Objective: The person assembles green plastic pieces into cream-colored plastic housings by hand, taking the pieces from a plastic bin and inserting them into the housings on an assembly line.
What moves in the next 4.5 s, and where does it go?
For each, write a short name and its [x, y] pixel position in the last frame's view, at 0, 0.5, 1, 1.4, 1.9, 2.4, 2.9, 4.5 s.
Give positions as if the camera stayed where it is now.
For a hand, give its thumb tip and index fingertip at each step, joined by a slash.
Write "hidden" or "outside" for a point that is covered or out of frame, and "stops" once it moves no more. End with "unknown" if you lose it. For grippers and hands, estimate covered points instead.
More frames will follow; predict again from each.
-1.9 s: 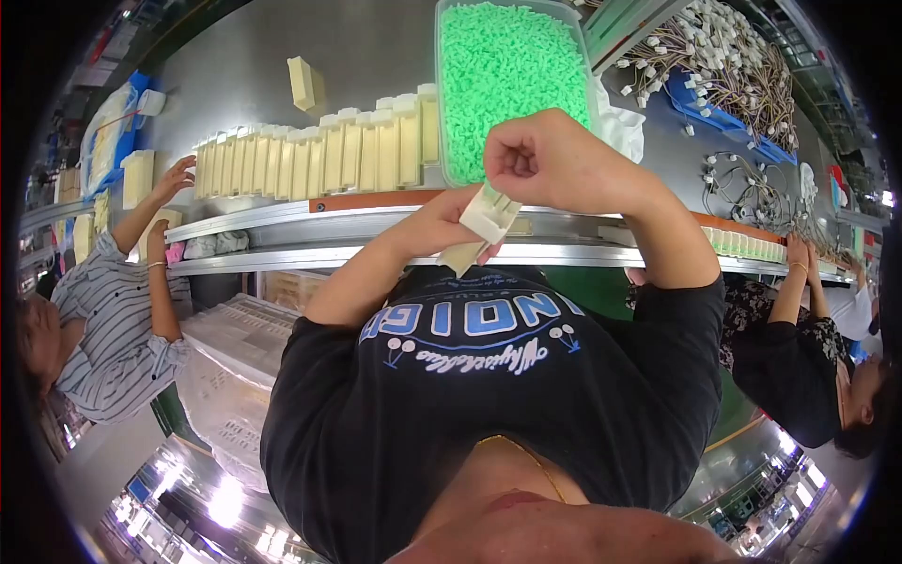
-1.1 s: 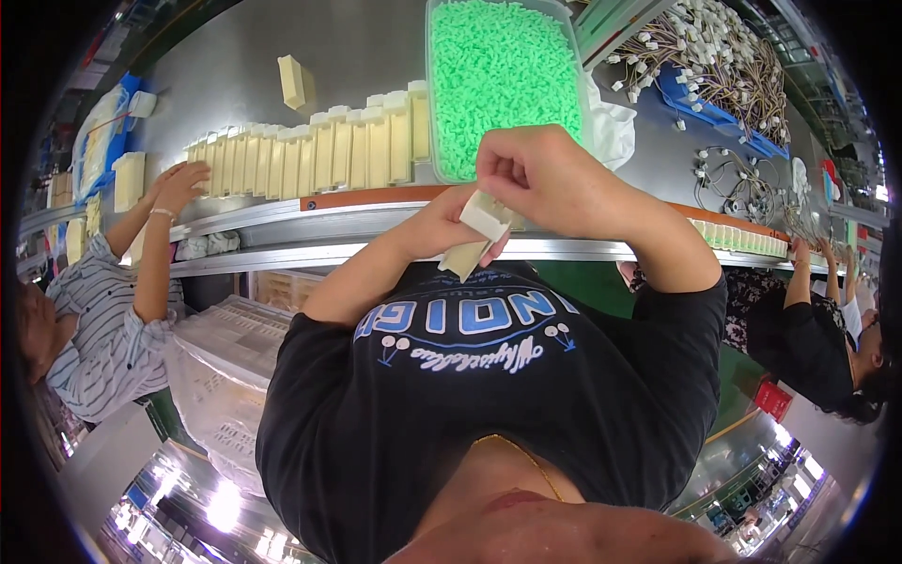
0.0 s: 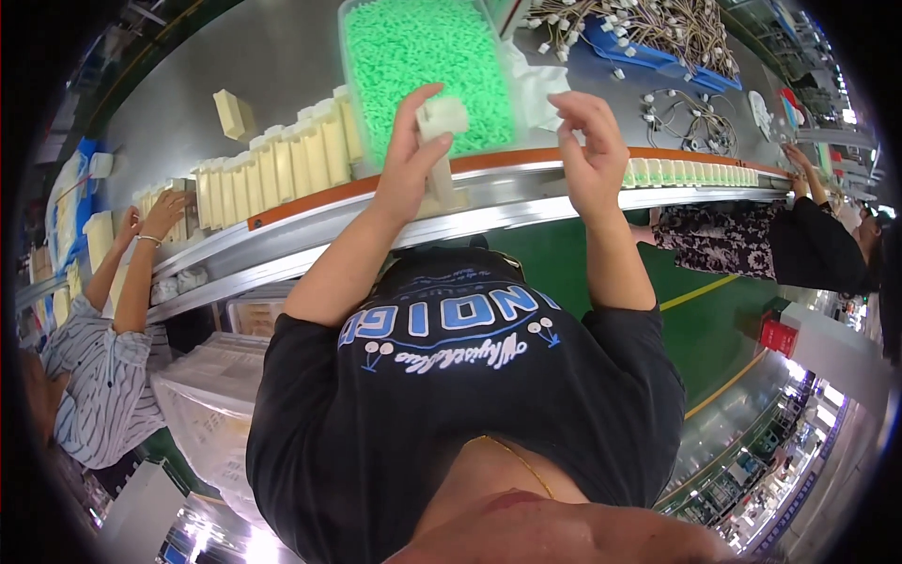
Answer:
cream plastic housing: [441, 141] [567, 176] [569, 173] [569, 173] hidden hidden hidden hidden
cream plastic housing: hidden [425, 203] [425, 203] [430, 203] [477, 189] [636, 159] [641, 164] [641, 164]
left hand: [451, 140]/[439, 92] [562, 195]/[561, 151] [402, 204]/[394, 201] [391, 213]/[391, 211] [439, 189]/[452, 180] [618, 151]/[606, 145] [597, 130]/[582, 126] [360, 104]/[383, 114]
right hand: [567, 126]/[557, 100] [629, 173]/[626, 158] [611, 180]/[604, 171] [585, 203]/[579, 193] [609, 212]/[604, 205] [676, 221]/[674, 211] [667, 199]/[664, 192] [443, 124]/[435, 120]

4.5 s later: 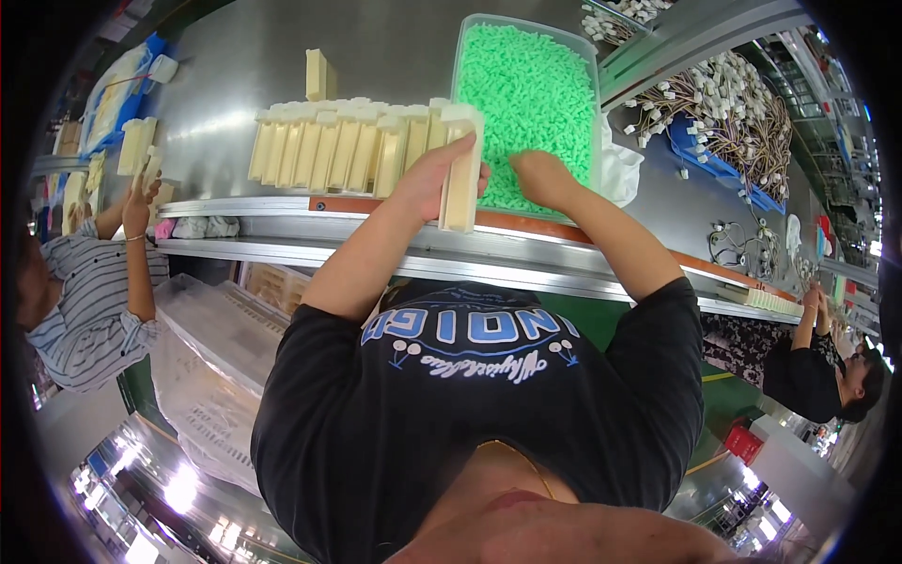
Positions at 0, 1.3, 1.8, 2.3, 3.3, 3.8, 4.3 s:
cream plastic housing: [459, 169] [497, 253] [496, 257] [500, 262] [497, 235] [511, 235] [500, 227]
small green plastic piece: hidden [540, 229] [535, 242] [547, 242] [549, 203] hidden hidden
left hand: [466, 130]/[483, 148] [504, 257]/[523, 264] [501, 264]/[527, 274] [505, 270]/[522, 283] [525, 237]/[529, 230] [522, 240]/[531, 225] [512, 227]/[521, 215]
right hand: [523, 171]/[516, 164] [560, 237]/[558, 237] [567, 245]/[561, 246] [564, 245]/[562, 245] [551, 220]/[547, 206] [555, 202]/[540, 189] [564, 167]/[553, 167]

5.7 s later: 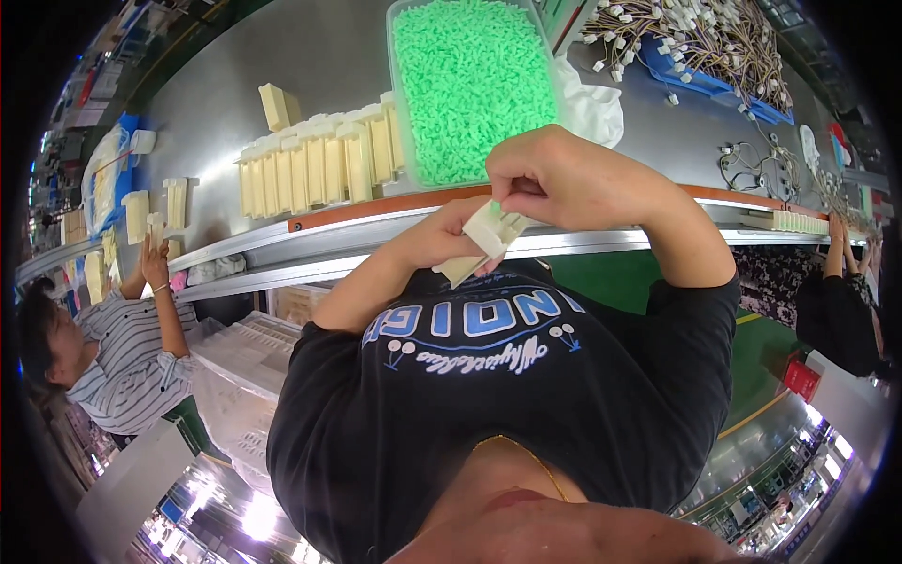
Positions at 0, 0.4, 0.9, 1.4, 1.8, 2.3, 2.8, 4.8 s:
cream plastic housing: [479, 243] [483, 233] [470, 215] [394, 204] [488, 218] [510, 222] stops
cream plastic housing: hidden hidden [353, 163] [353, 163] [353, 163] [354, 162] [351, 122] [446, 237]
white cloth: [591, 110] [591, 110] [591, 110] [591, 110] [580, 91] [591, 117] [587, 106] [587, 106]
small green plastic piece: [495, 209] [495, 203] [497, 213] [498, 219] [498, 223] [517, 228] stops
left hand: [497, 250]/[513, 234] [499, 240]/[517, 218] [497, 198]/[508, 181] [430, 200]/[396, 180] [493, 238]/[475, 219] [365, 146]/[364, 124] [332, 110]/[327, 94] [466, 241]/[486, 217]
right hand: [516, 209]/[518, 199] [516, 195]/[516, 186] [525, 173]/[486, 156] [589, 95]/[582, 69] [580, 113]/[582, 104] [588, 86]/[600, 77] [471, 118]/[460, 114] [478, 196]/[470, 190]

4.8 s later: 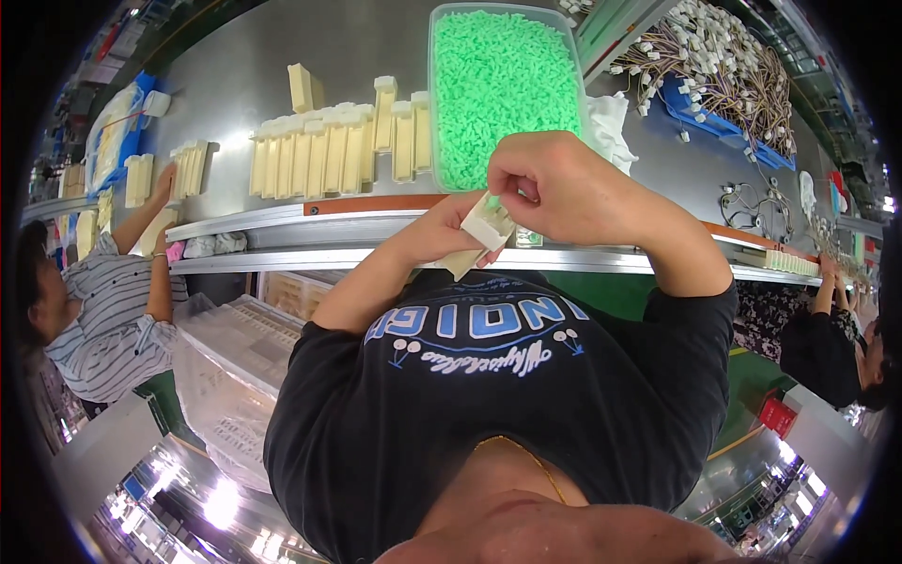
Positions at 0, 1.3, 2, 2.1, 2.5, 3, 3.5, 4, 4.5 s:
cream plastic housing: [476, 235] [399, 200] [500, 230] stops
cream plastic housing: hidden [366, 146] [366, 146] [366, 146] [361, 144] [367, 158] [412, 184] [436, 191] [464, 226]
small green plastic piece: [493, 203] hidden [507, 237] stops
left hand: [491, 243]/[511, 223] [423, 201]/[392, 177] [496, 248]/[486, 228] [481, 231]/[476, 217] [345, 127]/[349, 108] [369, 113]/[361, 84] [407, 141]/[426, 150] [443, 159]/[457, 168] [479, 224]/[487, 199]
right hand: [514, 200]/[509, 193] [542, 156]/[526, 140] [508, 163]/[499, 156] [516, 160]/[507, 153] [545, 127]/[537, 118] [484, 130]/[471, 126] [485, 132]/[478, 128] [490, 115]/[491, 109] [481, 185]/[482, 179]

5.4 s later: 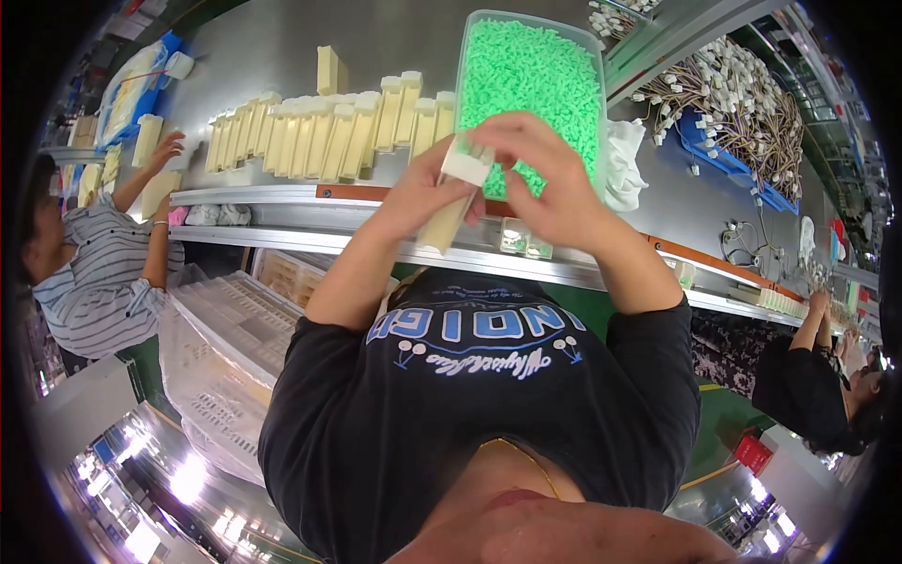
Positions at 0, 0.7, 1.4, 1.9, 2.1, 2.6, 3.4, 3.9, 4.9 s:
cream plastic housing: [454, 195] [483, 231] stops
cream plastic housing: [358, 140] [358, 140] [357, 143] [386, 134] [423, 167] [453, 182] [444, 192] [440, 197] [460, 237]
small green plastic piece: [478, 149] [488, 240] stops
left hand: [472, 181]/[478, 162] [491, 252]/[469, 223] [356, 119]/[365, 99] [385, 89]/[387, 62] [426, 116]/[437, 99] [450, 140]/[469, 157] [446, 158]/[458, 165] [448, 163]/[461, 171] [473, 238]/[494, 226]
right hand: [520, 168]/[482, 144] [523, 166]/[515, 156] [554, 154]/[547, 142] [531, 133]/[519, 126] [521, 141]/[510, 137] [524, 133]/[516, 124] [514, 139]/[505, 132] [505, 147]/[502, 139] [507, 169]/[503, 164]

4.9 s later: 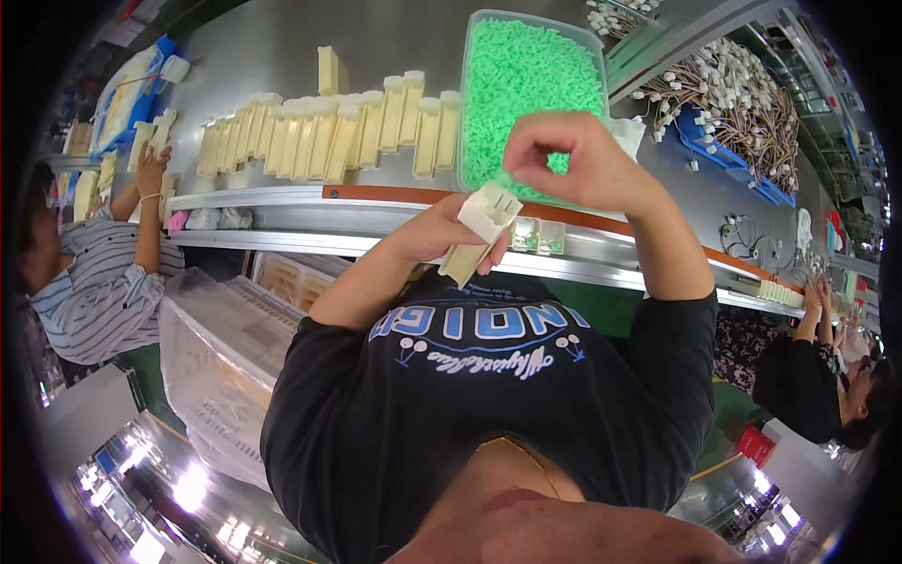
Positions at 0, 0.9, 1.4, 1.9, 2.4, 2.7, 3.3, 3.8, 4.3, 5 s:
cream plastic housing: [478, 234] [482, 255] [477, 224] [437, 214] [475, 221] [474, 227] [474, 227] [474, 227] hidden hidden
cream plastic housing: [427, 138] [427, 138] [427, 138] [427, 138] [427, 138] [427, 138] [387, 109] [452, 175] [464, 177] [488, 251]
small green plastic piece: [503, 179] [511, 226] [499, 179] [437, 228] [483, 229] [480, 235] [480, 235] [480, 235] hidden hidden
left hand: [492, 235]/[511, 224] [498, 264]/[517, 257] [500, 215]/[514, 201] [450, 220]/[420, 190] [481, 242]/[450, 243] [427, 109]/[428, 93] [375, 72]/[373, 57] [455, 133]/[471, 149] [463, 141]/[482, 156] [503, 252]/[525, 231]
right hand: [527, 166]/[525, 162] [532, 223]/[532, 222] [534, 201]/[501, 172] [564, 164]/[555, 136] [546, 173]/[538, 156] [566, 161]/[560, 145] [544, 130]/[535, 125] [530, 139]/[525, 137] [525, 135]/[522, 138] [530, 207]/[525, 197]

